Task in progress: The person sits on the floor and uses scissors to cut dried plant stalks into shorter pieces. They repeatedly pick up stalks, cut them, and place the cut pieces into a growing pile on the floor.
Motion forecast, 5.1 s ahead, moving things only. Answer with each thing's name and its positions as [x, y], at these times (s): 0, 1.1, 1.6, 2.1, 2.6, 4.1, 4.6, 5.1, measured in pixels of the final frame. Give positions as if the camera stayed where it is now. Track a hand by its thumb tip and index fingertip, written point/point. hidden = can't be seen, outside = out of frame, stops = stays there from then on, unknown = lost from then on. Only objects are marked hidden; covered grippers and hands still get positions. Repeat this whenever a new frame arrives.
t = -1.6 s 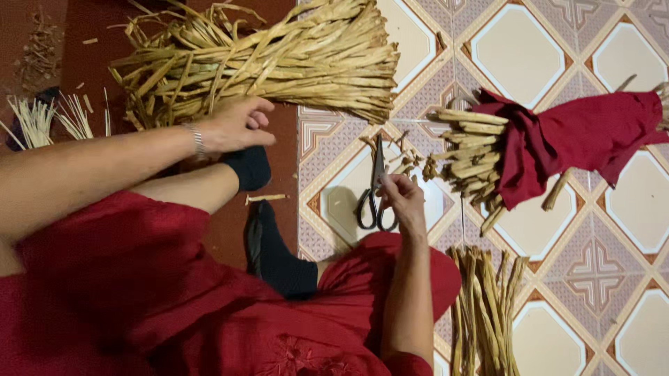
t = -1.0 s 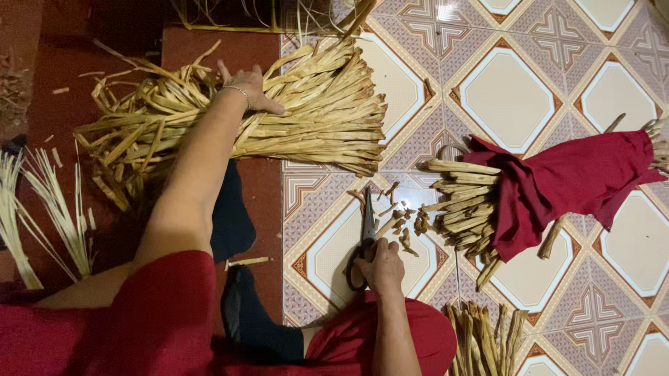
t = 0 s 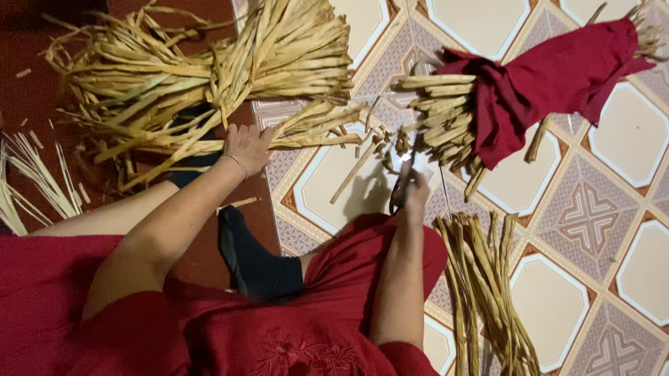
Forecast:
black scissors: [406, 178] [369, 161] [368, 160] [372, 166] [407, 172] [366, 162] [385, 167] [393, 168]
handful of dried stalks: [232, 142] [258, 144] [260, 144] [261, 144] [259, 146] stops
left hand: [272, 158]/[272, 129] [341, 125]/[343, 125] [345, 131]/[343, 131] [345, 132]/[344, 134] [329, 138]/[329, 141] [343, 134]/[338, 130] [323, 116]/[317, 122] [334, 126]/[331, 123]
right hand: [401, 163]/[402, 166] [371, 162]/[360, 162] [374, 171]/[358, 157] [376, 170]/[356, 171] [419, 172]/[392, 166] [367, 168]/[357, 161] [389, 167]/[369, 167] [400, 167]/[376, 164]

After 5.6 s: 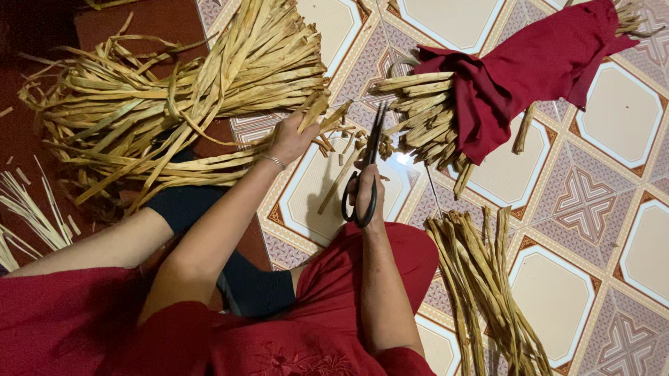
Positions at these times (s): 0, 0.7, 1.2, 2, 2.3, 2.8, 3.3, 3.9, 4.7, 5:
black scissors: [368, 167] [349, 165] [351, 167] [348, 167] [355, 167] [370, 165] [366, 164] [345, 163] [364, 166] [362, 166]
handful of dried stalks: [240, 159] [235, 159] [236, 159] [237, 158] [236, 157] [225, 161] [235, 156] [231, 164] [225, 167] [226, 170]
left hand: [320, 123]/[316, 124] [318, 139]/[315, 143] [318, 140]/[316, 141] [318, 140]/[315, 143] [315, 138]/[310, 144] [288, 112]/[282, 117] [304, 110]/[298, 108] [310, 135]/[304, 141] [299, 126]/[293, 129] [288, 150]/[289, 144]
right hand: [372, 167]/[354, 166] [351, 171]/[345, 158] [353, 171]/[341, 175] [352, 173]/[338, 170] [356, 173]/[344, 177] [380, 165]/[357, 168] [370, 166]/[351, 169] [346, 167]/[336, 167] [369, 162]/[350, 172] [366, 162]/[348, 174]

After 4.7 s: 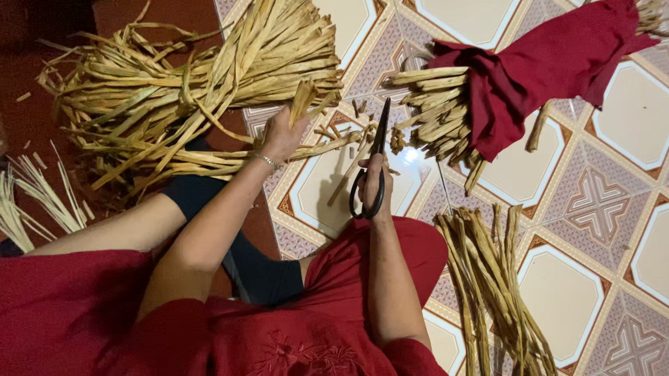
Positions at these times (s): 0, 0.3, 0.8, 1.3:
left hand: [311, 118]/[304, 121] [298, 143]/[300, 137] [303, 144]/[298, 143] [312, 116]/[314, 127]

